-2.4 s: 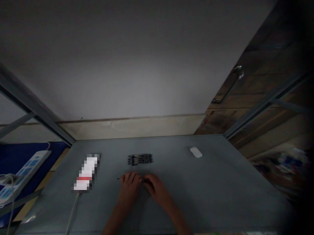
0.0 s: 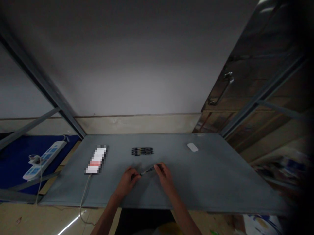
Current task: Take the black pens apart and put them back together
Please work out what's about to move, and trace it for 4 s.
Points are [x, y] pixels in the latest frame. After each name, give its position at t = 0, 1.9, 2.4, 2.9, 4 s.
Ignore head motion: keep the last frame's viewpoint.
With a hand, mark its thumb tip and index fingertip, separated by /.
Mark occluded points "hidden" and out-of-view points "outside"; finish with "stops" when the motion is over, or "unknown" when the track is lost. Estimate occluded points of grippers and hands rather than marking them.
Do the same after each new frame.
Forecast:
black pen: [146, 172] [145, 169] [157, 166] [159, 170] hidden
left hand: [139, 175]/[138, 179] [152, 170]/[150, 171] [152, 172]/[152, 173] [155, 177]/[157, 177] [192, 151]/[195, 149]
right hand: [155, 165]/[156, 171] [151, 173]/[145, 166] [163, 161]/[159, 164] [168, 157]/[162, 161] [175, 161]/[172, 163]

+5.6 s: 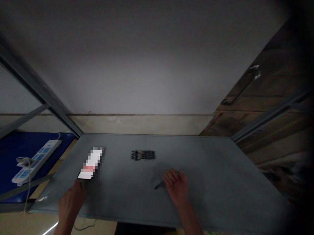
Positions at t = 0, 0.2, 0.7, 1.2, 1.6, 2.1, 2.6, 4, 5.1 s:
black pen: [166, 181] [166, 181] [167, 181] [166, 182] [174, 188] [147, 210] [147, 219] [142, 220] [140, 217]
white earbud case: hidden hidden hidden hidden hidden hidden [126, 194] [122, 189] [125, 183]
white charging cable: [79, 229] [79, 230] [80, 230] [104, 217] [133, 220] [136, 234] [129, 206] [128, 202] [129, 196]
left hand: [84, 183]/[83, 187] [85, 183]/[82, 182] [87, 183]/[84, 182] [103, 192]/[102, 195] [129, 187]/[126, 195] [133, 183]/[133, 192] [128, 183]/[129, 190] [130, 183]/[132, 187] [124, 184]/[124, 173]
right hand: [177, 170]/[178, 179] [178, 169]/[178, 179] [177, 169]/[178, 179] [176, 170]/[178, 179] [192, 172]/[186, 185] [133, 201]/[131, 200] [132, 208]/[136, 225] [137, 214]/[132, 219] [137, 204]/[133, 214]

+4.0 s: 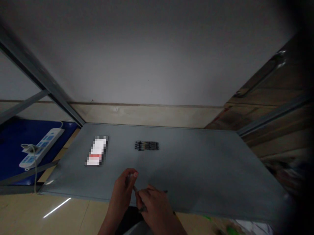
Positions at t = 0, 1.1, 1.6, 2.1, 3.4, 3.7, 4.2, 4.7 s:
black pen: [147, 206] [146, 204] [163, 193] [172, 190] [168, 163] [167, 163] [164, 165] [165, 165]
white earbud case: [130, 178] [133, 172] [80, 163] [81, 150] stops
white charging cable: [135, 190] [137, 185] [88, 200] [72, 209] [61, 193] stops
left hand: [137, 173]/[138, 175] [131, 173]/[130, 163] [80, 163]/[80, 161] [79, 149]/[76, 150] [140, 157]/[147, 159] [140, 155]/[156, 161] [142, 156]/[156, 164] [143, 157]/[155, 160]
right hand: [143, 200]/[138, 204] [143, 192]/[139, 201] [152, 183]/[146, 184] [163, 177]/[155, 185] [180, 152]/[177, 159] [179, 154]/[175, 158] [176, 155]/[174, 159] [176, 156]/[173, 157]

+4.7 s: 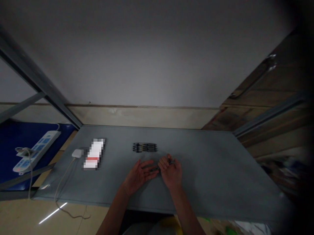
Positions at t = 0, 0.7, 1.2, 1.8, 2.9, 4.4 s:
black pen: [162, 166] [163, 169] [165, 167] [164, 163] [160, 166] [114, 147]
left hand: [141, 159]/[153, 162] [141, 160]/[153, 163] [140, 164]/[145, 161] [147, 176]/[143, 168] [148, 168]/[141, 168] [114, 137]/[116, 139]
right hand: [174, 157]/[171, 159] [174, 159]/[170, 156] [179, 157]/[173, 156] [172, 156]/[172, 157] [170, 155]/[165, 157] [174, 156]/[162, 158]

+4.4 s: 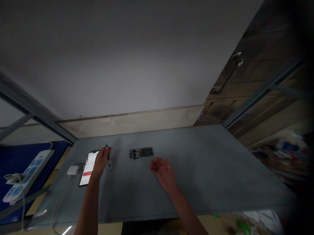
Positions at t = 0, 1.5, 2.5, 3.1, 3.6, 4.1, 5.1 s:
black pen: hidden [139, 156] [141, 166] [148, 201] [145, 204] [147, 190] [139, 165]
left hand: [108, 147]/[111, 149] [129, 152]/[129, 149] [137, 168]/[141, 166] [143, 202]/[146, 199] [139, 201]/[140, 203] [141, 190]/[144, 191] [135, 164]/[137, 166]
right hand: [168, 157]/[156, 161] [168, 157]/[157, 159] [149, 171]/[151, 165] [160, 202]/[154, 206] [151, 201]/[145, 199] [153, 191]/[150, 189] [154, 164]/[151, 164]

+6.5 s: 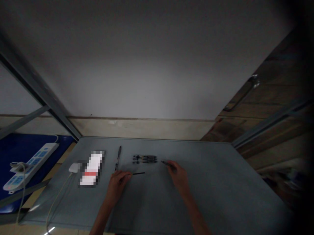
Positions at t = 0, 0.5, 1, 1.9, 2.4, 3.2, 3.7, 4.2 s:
black pen: [130, 174] [138, 175] [141, 177] stops
black pen barrel: [168, 164] [162, 163] stops
left hand: [130, 175]/[132, 175] [136, 177]/[138, 176] [139, 177]/[140, 176] stops
right hand: [169, 165]/[167, 162] [163, 165]/[159, 166] [154, 176]/[150, 176] [161, 168]/[146, 176] stops

